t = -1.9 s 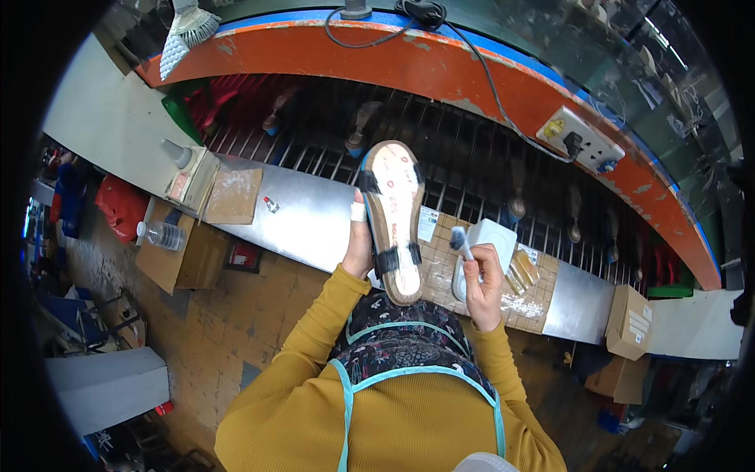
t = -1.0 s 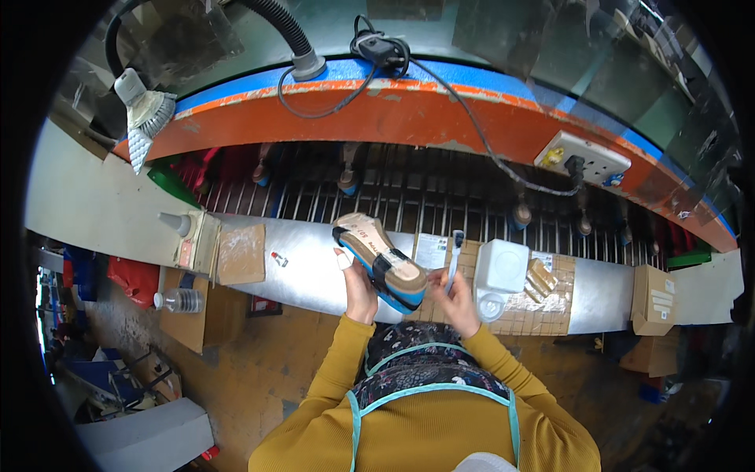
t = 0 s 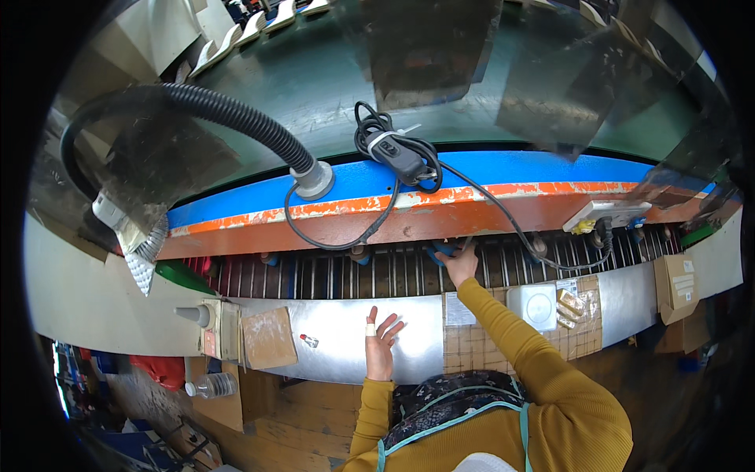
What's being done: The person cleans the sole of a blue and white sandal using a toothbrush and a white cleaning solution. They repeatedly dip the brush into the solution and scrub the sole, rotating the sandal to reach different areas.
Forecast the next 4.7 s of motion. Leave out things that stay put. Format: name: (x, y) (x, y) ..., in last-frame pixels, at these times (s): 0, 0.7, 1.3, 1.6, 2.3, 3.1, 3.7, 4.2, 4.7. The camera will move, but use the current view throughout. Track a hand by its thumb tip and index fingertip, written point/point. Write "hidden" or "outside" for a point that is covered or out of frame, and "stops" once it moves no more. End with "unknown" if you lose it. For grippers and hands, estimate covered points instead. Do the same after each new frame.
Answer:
black-strapped sandal on blue last: (446, 250) (426, 251) stops
black-strapped sandal on blue last: (538, 245) (511, 274) (484, 300) (451, 354) (468, 369) (464, 365) (430, 377) (362, 406) (377, 404)
pale blue toothbrush: (466, 244) (503, 262) (551, 286) (525, 355) (508, 363) (517, 355) (540, 348) stops
left hand: (365, 320)/(377, 307) (366, 323)/(374, 310) (432, 322)/(458, 299) (423, 354)/(437, 329) (435, 369)/(481, 346) (427, 362)/(465, 340) (417, 452)/(391, 354) (413, 448)/(337, 368) (429, 411)/(368, 385)
right hand: (436, 254)/(460, 242) (516, 241)/(530, 217) (515, 330)/(540, 308) (506, 377)/(515, 370) (480, 412)/(500, 380) (487, 389)/(505, 372) (544, 354)/(544, 353) stops

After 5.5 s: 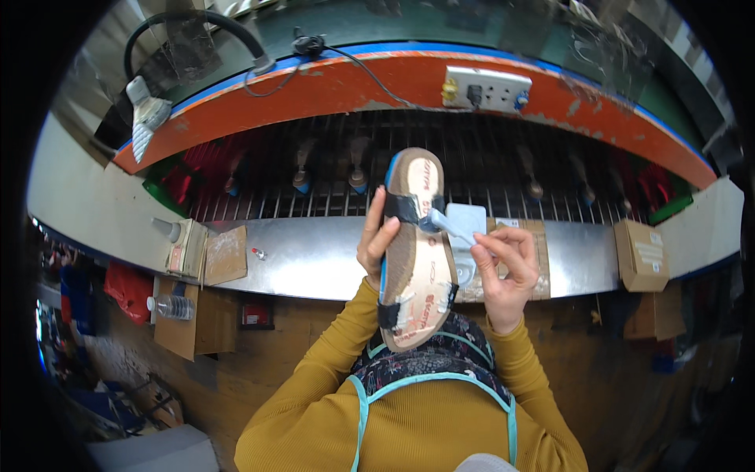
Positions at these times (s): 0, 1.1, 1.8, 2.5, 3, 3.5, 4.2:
black-strapped sandal on blue last: (415, 250) (402, 252) (399, 253) (386, 255) (372, 259) (369, 253) (395, 226)
pale blue toothbrush: (465, 238) (455, 201) (450, 224) (439, 240) (425, 235) (426, 256) (444, 272)
left hand: (428, 241)/(395, 220) (407, 242)/(397, 225) (408, 242)/(391, 222) (399, 241)/(373, 225) (378, 244)/(360, 231) (378, 239)/(354, 222) (401, 214)/(380, 191)
right hand: (472, 247)/(479, 233) (459, 210)/(463, 195) (460, 229)/(462, 212) (451, 254)/(453, 238) (437, 245)/(439, 228) (433, 265)/(434, 250) (449, 277)/(451, 264)

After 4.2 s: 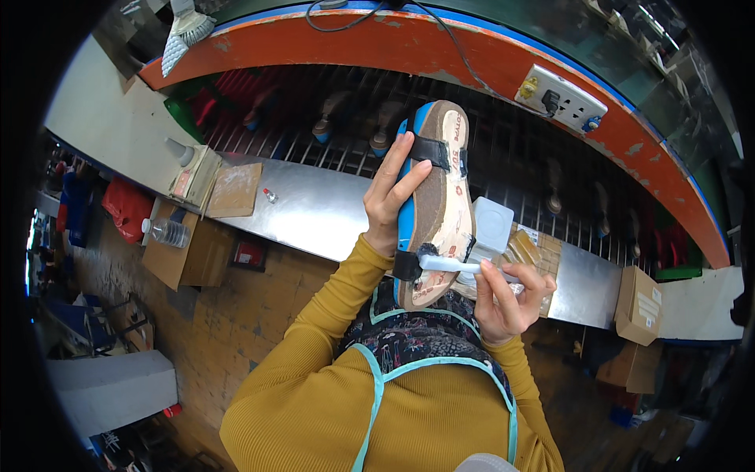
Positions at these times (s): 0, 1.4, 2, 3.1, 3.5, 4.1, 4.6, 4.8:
black-strapped sandal on blue last: (433, 205) hidden (430, 193) (423, 196) (411, 202) (399, 215) (409, 221) (411, 215)
pale blue toothbrush: (470, 268) (486, 237) (484, 251) (459, 273) (457, 276) (448, 283) (460, 289) (460, 285)
right hand: (471, 273)/(480, 263) (489, 249)/(495, 236) (486, 266)/(494, 252) (464, 277)/(478, 262) (461, 280)/(471, 266) (453, 286)/(460, 274) (460, 288)/(472, 280) (463, 290)/(474, 280)

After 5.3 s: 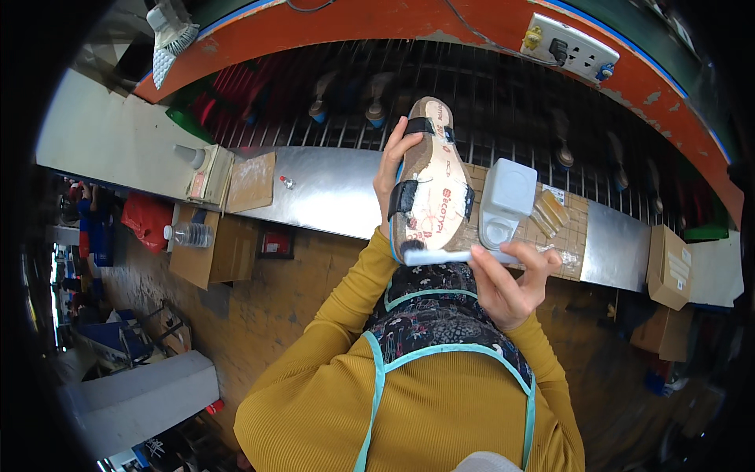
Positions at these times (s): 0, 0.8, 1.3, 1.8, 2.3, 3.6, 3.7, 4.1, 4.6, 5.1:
black-strapped sandal on blue last: (428, 183) (346, 202) (382, 198) (454, 202) (446, 191) (455, 187) (455, 186) (449, 178) (447, 172) (422, 169)
pale blue toothbrush: (462, 256) (512, 243) (514, 248) (497, 205) (488, 175) (498, 169) (498, 172) (495, 182) (492, 191) (478, 212)
left hand: (447, 179)/(422, 135) (296, 186)/(360, 150) (335, 179)/(381, 167) (419, 182)/(454, 181) (436, 183)/(440, 174) (426, 142)/(458, 162) (424, 136)/(460, 156) (416, 123)/(457, 133) (413, 120)/(448, 124) (378, 120)/(423, 123)
right hand: (468, 261)/(473, 248) (516, 250)/(519, 248) (517, 253)/(518, 252) (503, 217)/(509, 202) (494, 189)/(500, 174) (504, 180)/(511, 166) (502, 183)/(510, 169) (496, 192)/(504, 178) (500, 195)/(506, 179) (484, 219)/(488, 206)

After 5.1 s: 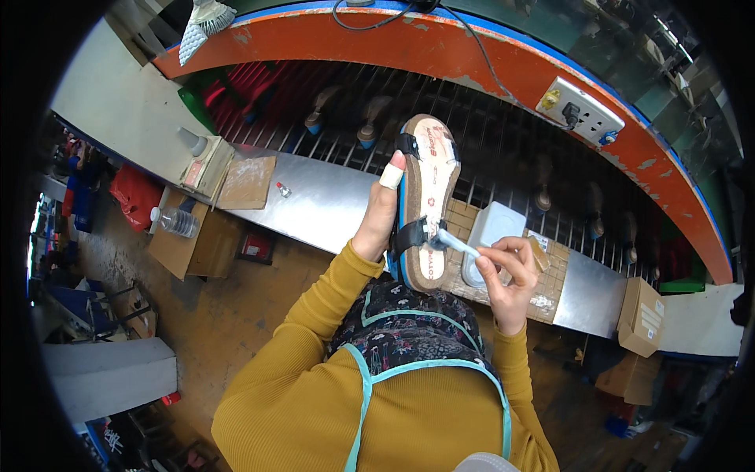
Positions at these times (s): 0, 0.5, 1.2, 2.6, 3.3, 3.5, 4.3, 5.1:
black-strapped sandal on blue last: (425, 203) (411, 199) (398, 192) (421, 198) (437, 209) (444, 213) (445, 213) (441, 206)
pale blue toothbrush: (471, 250) (459, 235) (457, 262) (461, 269) (461, 282) (464, 271) (469, 274) (478, 247)
left hand: (394, 150)/(432, 159) (378, 158)/(415, 162) (366, 159)/(401, 164) (390, 138)/(432, 149) (413, 149)/(454, 162) (423, 153)/(465, 170) (426, 156)/(459, 171) (424, 164)/(446, 183)
right hand: (475, 258)/(481, 246) (464, 248)/(471, 236) (461, 273)/(468, 263) (461, 279)/(472, 264) (464, 286)/(472, 274) (466, 278)/(477, 266) (472, 285)/(482, 274) (476, 259)/(487, 247)

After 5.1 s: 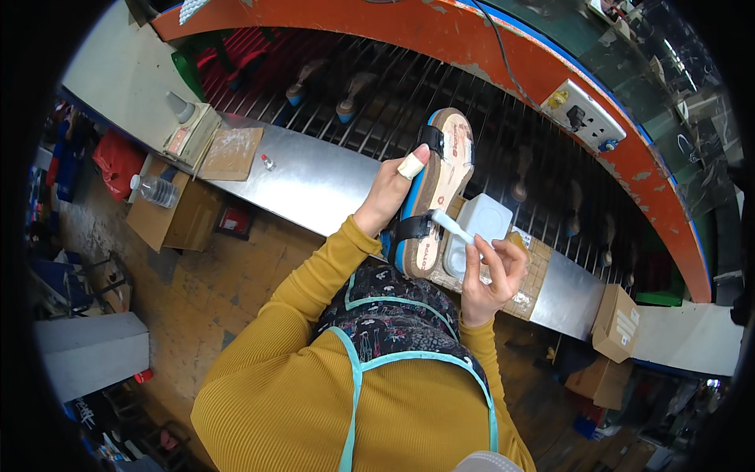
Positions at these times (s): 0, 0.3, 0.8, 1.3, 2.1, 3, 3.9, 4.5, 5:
black-strapped sandal on blue last: (433, 192) (432, 191) (430, 190) (422, 192) (399, 199) (388, 202) (448, 160) (436, 142) (436, 142)
pale blue toothbrush: (466, 237) (458, 255) (459, 242) (458, 216) (440, 219) (459, 175) (495, 185) hidden hidden
left hand: (422, 148)/(439, 170) (419, 144)/(440, 166) (418, 144)/(440, 167) (403, 142)/(432, 152) (395, 149)/(409, 177) (366, 153)/(398, 164) (359, 152)/(383, 158) (321, 146)/(341, 151) (349, 149)/(363, 153)
right hand: (463, 249)/(476, 238) (459, 260)/(470, 250) (458, 252)/(468, 241) (462, 226)/(471, 216) (446, 230)/(452, 219) (462, 186)/(468, 178) (461, 170)/(475, 184) (473, 177)/(492, 175) (506, 177)/(523, 172)

